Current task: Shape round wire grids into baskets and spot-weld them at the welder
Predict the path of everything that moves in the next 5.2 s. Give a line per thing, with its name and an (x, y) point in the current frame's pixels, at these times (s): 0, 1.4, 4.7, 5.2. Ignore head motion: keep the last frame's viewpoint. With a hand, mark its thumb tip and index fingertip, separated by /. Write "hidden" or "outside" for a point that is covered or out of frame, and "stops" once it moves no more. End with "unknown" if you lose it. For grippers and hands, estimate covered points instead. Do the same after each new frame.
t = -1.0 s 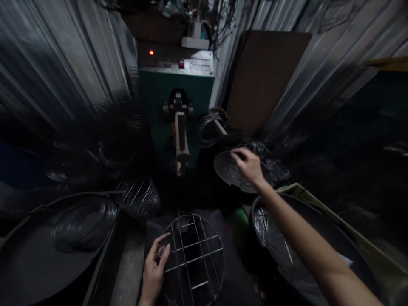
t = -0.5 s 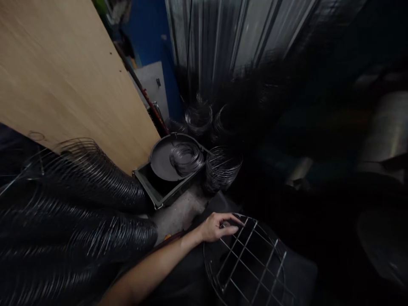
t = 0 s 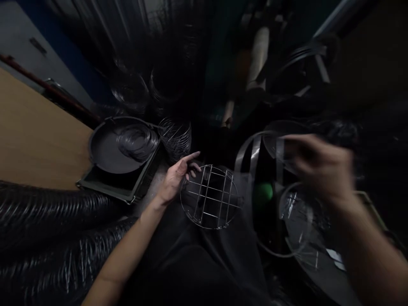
left hand: (181, 160)/(195, 155) (202, 185)/(198, 169) (106, 152)/(104, 153) unknown
right hand: (263, 155)/(257, 150) (236, 194)/(238, 179) unknown

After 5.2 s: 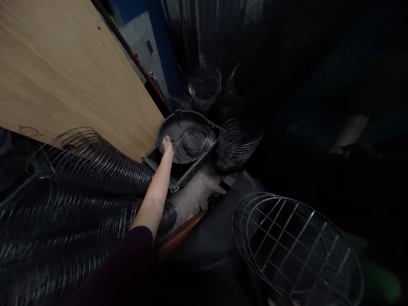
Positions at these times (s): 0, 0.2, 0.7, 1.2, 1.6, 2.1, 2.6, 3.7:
round wire grid basket: hidden (297, 248) (297, 248) (298, 241) (288, 235) (291, 238) (306, 238) (301, 245)
thin wire ring: hidden hidden (355, 278) (299, 246) (289, 239) (290, 243) hidden hidden

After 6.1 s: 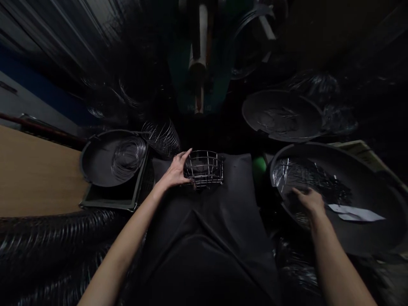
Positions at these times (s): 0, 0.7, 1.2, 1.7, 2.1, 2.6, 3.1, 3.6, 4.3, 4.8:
round wire grid basket: (204, 168) (204, 170) (202, 144) (201, 126) (199, 119) (200, 118) (199, 117) (198, 117) (200, 134) (200, 131)
left hand: (196, 181)/(191, 149) (197, 180)/(195, 154) (192, 155)/(193, 137) (191, 139)/(192, 119) (192, 131)/(192, 110) (193, 128)/(191, 108) (193, 118)/(191, 98) (184, 127)/(171, 106) (192, 144)/(192, 127) (194, 142)/(191, 123)
right hand: (294, 186)/(297, 185) (206, 175)/(207, 176) (201, 153)/(195, 150) (201, 135)/(195, 132) (200, 127)/(195, 124) (205, 118)/(212, 121) (207, 105)/(212, 112) (236, 149)/(234, 159) (199, 137)/(200, 137) (202, 139)/(195, 136)

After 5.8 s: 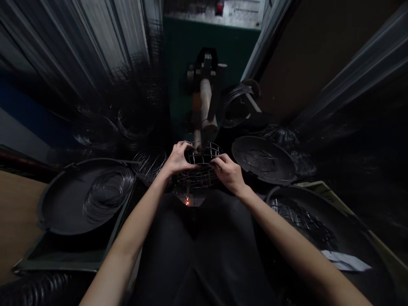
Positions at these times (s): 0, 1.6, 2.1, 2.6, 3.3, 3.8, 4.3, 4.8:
round wire grid basket: (201, 164) hidden (200, 191) (200, 184) (204, 183) (203, 176) (203, 174) (203, 170)
right hand: (211, 165)/(210, 164) (279, 206)/(278, 201) (289, 210)/(290, 205) (291, 201)/(288, 207) (207, 195)/(200, 187) (207, 188)/(202, 178) (207, 185)/(200, 173) (207, 175)/(200, 170)

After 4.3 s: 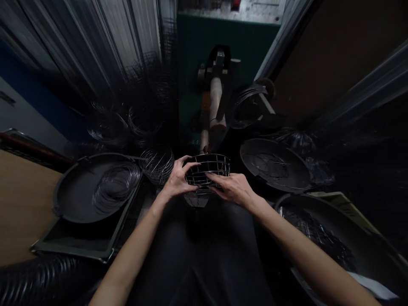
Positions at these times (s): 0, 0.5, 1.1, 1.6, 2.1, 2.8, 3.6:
round wire grid basket: (208, 173) (208, 169) (207, 169) (202, 159) (202, 157) (192, 171) (207, 171)
left hand: (198, 185)/(199, 163) (200, 179)/(200, 157) (200, 175)/(199, 153) (199, 161)/(198, 142) (187, 171)/(177, 145) (181, 182)/(182, 160) (194, 179)/(201, 160)
right hand: (211, 185)/(205, 173) (212, 175)/(205, 170) (215, 169)/(213, 167) (214, 155)/(216, 155) (249, 206)/(242, 214) (195, 178)/(198, 179) (211, 180)/(205, 174)

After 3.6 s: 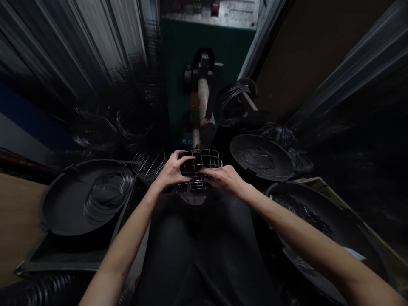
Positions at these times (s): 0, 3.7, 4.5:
round wire grid basket: (201, 169) (201, 178) (203, 169)
left hand: (190, 178)/(195, 159) (194, 188)/(190, 165) (195, 179)/(195, 160)
right hand: (206, 177)/(200, 172) (273, 209)/(269, 209) (207, 176)/(199, 171)

